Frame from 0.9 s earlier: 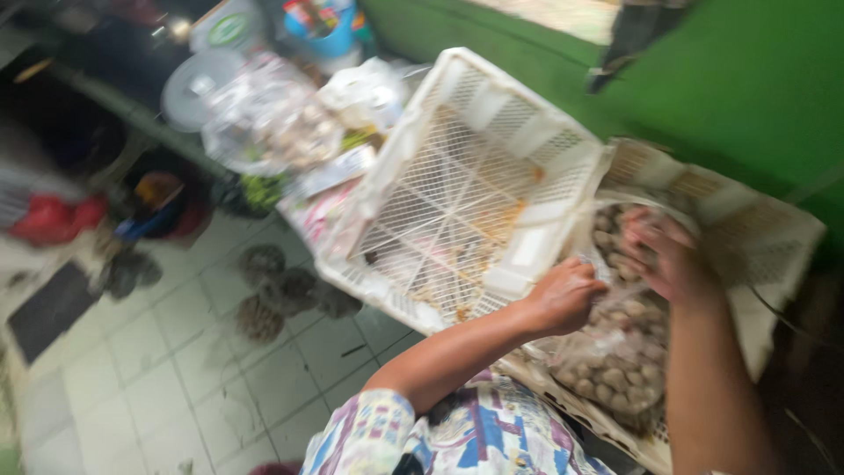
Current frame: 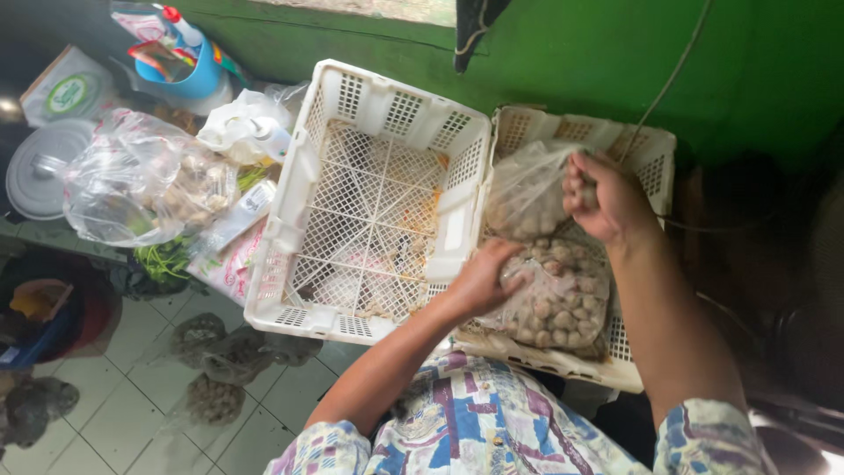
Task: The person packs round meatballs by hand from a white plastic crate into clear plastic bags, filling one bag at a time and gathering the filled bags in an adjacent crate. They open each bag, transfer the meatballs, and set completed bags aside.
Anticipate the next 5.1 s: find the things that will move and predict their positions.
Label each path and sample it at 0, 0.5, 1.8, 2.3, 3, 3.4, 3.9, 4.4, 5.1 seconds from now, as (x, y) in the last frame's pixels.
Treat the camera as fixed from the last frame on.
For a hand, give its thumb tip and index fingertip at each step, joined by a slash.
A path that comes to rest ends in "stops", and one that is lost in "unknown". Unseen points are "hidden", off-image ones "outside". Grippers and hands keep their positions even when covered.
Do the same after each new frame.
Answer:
clear plastic bag of meatballs: (530, 193) (552, 207) (556, 200) (558, 195) (545, 205) (560, 205) (565, 211) (573, 225) (580, 237)
round meatball: (588, 197) (649, 208) (552, 234) (548, 234) (543, 235) (533, 228) hidden hidden (483, 340)
left hand: (528, 279)/(523, 249) (525, 313)/(528, 302) (514, 246)/(511, 247) (516, 240)/(527, 231) (524, 251)/(533, 227) (503, 261)/(521, 242) (482, 267)/(502, 252) (486, 293)/(492, 278) (475, 301)/(483, 279)
right hand: (581, 151)/(581, 160) (645, 157)/(640, 148) (549, 208)/(545, 196) (518, 196)/(509, 193) (558, 201)/(546, 200) (524, 232)/(525, 218) (503, 239)/(505, 235) (517, 279)/(519, 270) (471, 345)/(476, 323)

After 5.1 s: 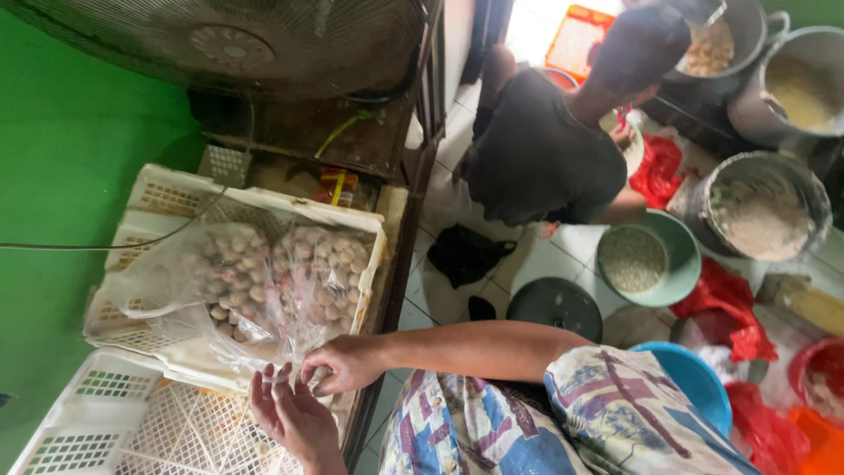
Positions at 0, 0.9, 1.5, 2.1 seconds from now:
clear plastic bag of meatballs: (218, 280) (197, 285) (196, 292) (209, 289)
round meatball: (320, 379) (287, 314) (238, 320) (277, 327)
left hand: (278, 388)/(259, 375) (272, 396)/(266, 373) (284, 400)/(285, 375) (310, 379)/(315, 360)
right hand: (320, 396)/(305, 385) (286, 332)/(270, 312) (229, 338)/(220, 327) (278, 341)/(270, 333)

